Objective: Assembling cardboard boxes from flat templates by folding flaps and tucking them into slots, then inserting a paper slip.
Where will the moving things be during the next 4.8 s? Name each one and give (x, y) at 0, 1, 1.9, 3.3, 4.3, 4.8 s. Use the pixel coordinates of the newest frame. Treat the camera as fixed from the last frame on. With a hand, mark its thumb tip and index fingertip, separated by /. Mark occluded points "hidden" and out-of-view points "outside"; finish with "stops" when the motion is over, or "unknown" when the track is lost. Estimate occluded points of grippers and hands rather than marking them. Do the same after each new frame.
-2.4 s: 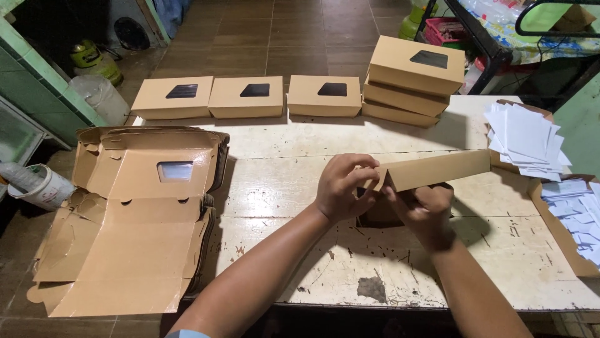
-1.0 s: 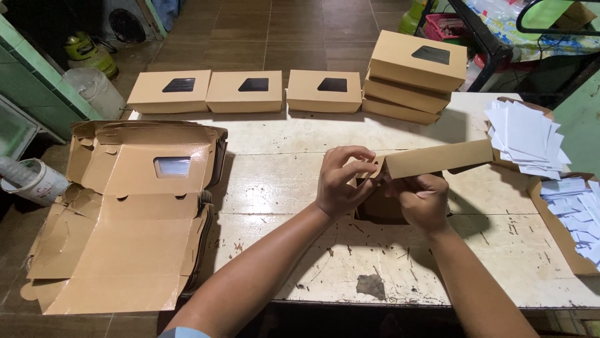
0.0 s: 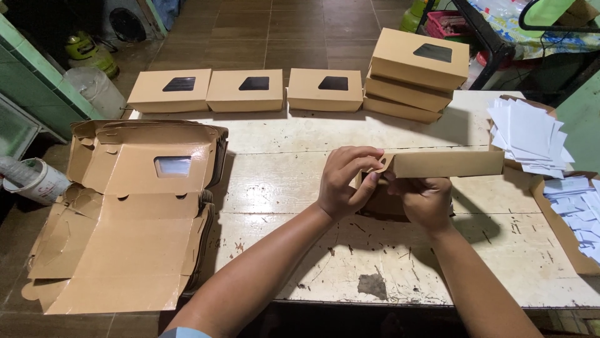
brown cardboard box with window: (417, 178) (420, 180) (418, 180) (369, 137) (358, 151) (361, 150)
white paper sheet: (530, 129) (530, 129) (530, 129) (530, 129) (535, 128) (551, 124)
left hand: (376, 172)/(380, 168) (380, 178)/(386, 172) (386, 188)/(388, 168) (340, 140)/(310, 119) (336, 149)/(314, 119) (337, 157)/(320, 118)
right hand: (391, 175)/(391, 187) (392, 178)/(393, 189) (381, 186)/(391, 184) (348, 210)/(355, 187) (531, 127)/(552, 125) (554, 135)/(578, 128)

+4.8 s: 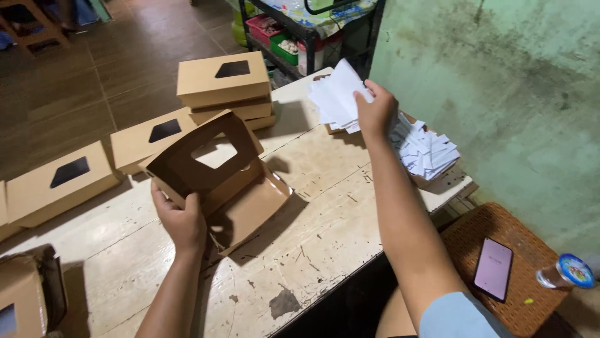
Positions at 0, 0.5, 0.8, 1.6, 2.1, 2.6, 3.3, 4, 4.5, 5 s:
brown cardboard box with window: (217, 180) (226, 171) (225, 175) (232, 182) (214, 186) (215, 185) (227, 177) (229, 191) (229, 184) (232, 179)
white paper sheet: (349, 86) (216, 192) (222, 223) (233, 213) stops
small narrow white paper slip: hidden hidden hidden hidden hidden (399, 104) (202, 218) (182, 240) (182, 240) hidden
left hand: (197, 200)/(156, 173) (184, 188)/(161, 171) (183, 189)/(161, 169) (191, 191)/(168, 171) (182, 195)/(176, 183) (183, 194)/(175, 177) (186, 197)/(166, 168) (163, 191)/(151, 168) (177, 177)/(165, 167) (189, 185)/(181, 170)
right hand: (357, 93)/(366, 82) (252, 189)/(247, 184) (253, 218)/(239, 214) (261, 165)/(265, 167) (408, 114)/(412, 123) (409, 118)/(403, 124) (237, 210)/(242, 204) (269, 137)/(276, 156) (272, 140)/(259, 136) (274, 145)/(263, 138)

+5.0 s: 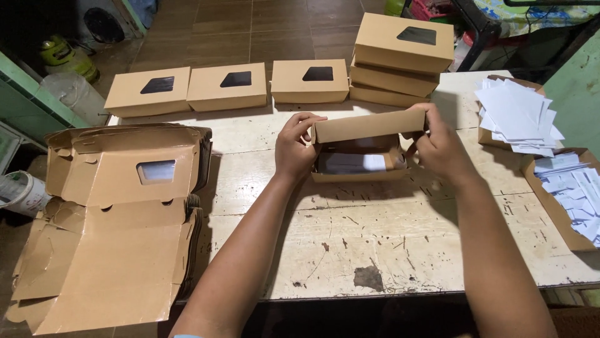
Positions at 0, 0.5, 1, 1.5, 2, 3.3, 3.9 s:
brown cardboard box with window: (364, 146) (361, 147) (367, 143) (365, 142) (367, 142) (384, 148) (387, 148)
left hand: (324, 133)/(325, 118) (318, 140)/(330, 121) (332, 163)/(340, 128) (335, 159)/(337, 126) (337, 160)/(336, 127) (342, 166)/(341, 162) (342, 168)/(343, 165)
right hand: (423, 131)/(414, 119) (412, 172)/(389, 123) (413, 171)/(394, 140) (410, 167)/(391, 132) (410, 168)/(393, 136) (376, 183)/(367, 140) (370, 182)/(362, 139)

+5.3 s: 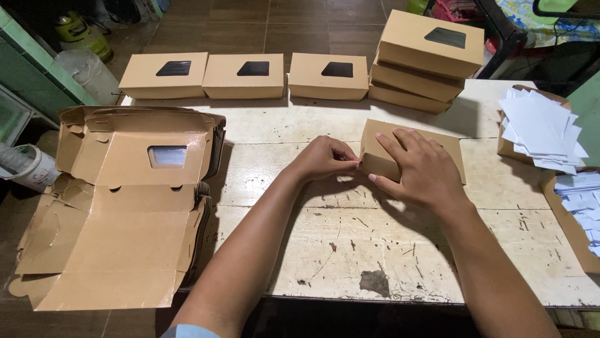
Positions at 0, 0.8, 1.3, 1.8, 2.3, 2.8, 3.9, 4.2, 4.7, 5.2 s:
brown cardboard box with window: (407, 152) (407, 153) (383, 151) (375, 156) (372, 160) (375, 150) (324, 62) (329, 57) stops
left hand: (357, 168)/(358, 165) (358, 158)/(351, 163) (352, 146)/(349, 107) (345, 143)/(349, 123) (339, 139)/(346, 129) (317, 122)/(326, 131) (330, 132)/(326, 152) (329, 132)/(325, 152) (343, 172)/(341, 165) (158, 252)/(161, 223)
right hand: (374, 179)/(378, 137) (376, 182)/(369, 140) (404, 144)/(418, 111) (404, 138)/(405, 127) (402, 145)/(401, 131) (390, 194)/(389, 134) (338, 87)/(327, 49) (333, 100)/(329, 68) (367, 164)/(362, 160) (380, 161)/(374, 155)

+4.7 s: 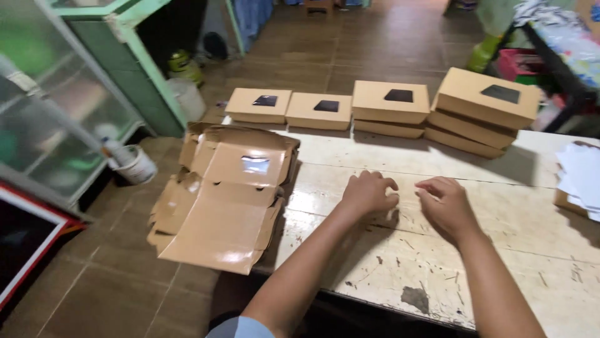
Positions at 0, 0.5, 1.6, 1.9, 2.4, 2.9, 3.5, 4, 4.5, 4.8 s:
flat cardboard box template with window: (227, 195) (227, 195) (237, 201) (234, 187) (270, 182) (411, 229) (393, 229) (387, 204) (379, 203) (377, 200)
left hand: (396, 196)/(394, 191) (245, 231)/(249, 211) (234, 269)/(244, 253) (207, 245)/(209, 226) (264, 255)/(288, 236) (429, 302)/(466, 283) (434, 274)/(459, 238) (437, 217)/(438, 197) (427, 205)/(430, 190) (428, 202)/(429, 187)
right hand: (418, 193)/(414, 190) (431, 193)/(426, 187) (441, 185)/(436, 183) (440, 186)/(435, 183) (432, 189)/(426, 185) (481, 165)/(476, 159) (494, 161)/(480, 155) (481, 163)/(471, 158) (466, 177)/(462, 173) (452, 182)/(451, 176)

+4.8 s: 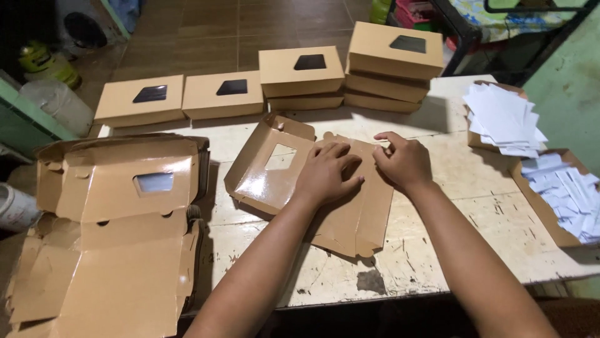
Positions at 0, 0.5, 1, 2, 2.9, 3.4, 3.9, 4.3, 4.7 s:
left hand: (362, 177)/(359, 160) (358, 172)/(358, 162) (357, 166)/(358, 158) (349, 165)/(354, 155) (345, 166)/(352, 159) (341, 165)/(332, 150) (335, 164)/(333, 144) (328, 158)/(331, 141) (327, 161)/(333, 143)
right hand: (379, 149)/(377, 142) (385, 150)/(383, 134) (388, 145)/(385, 136) (375, 162)/(381, 174) (388, 158)/(384, 155) (385, 157)/(379, 143) (384, 161)/(377, 143) (364, 166)/(370, 165) (358, 182)/(368, 178)

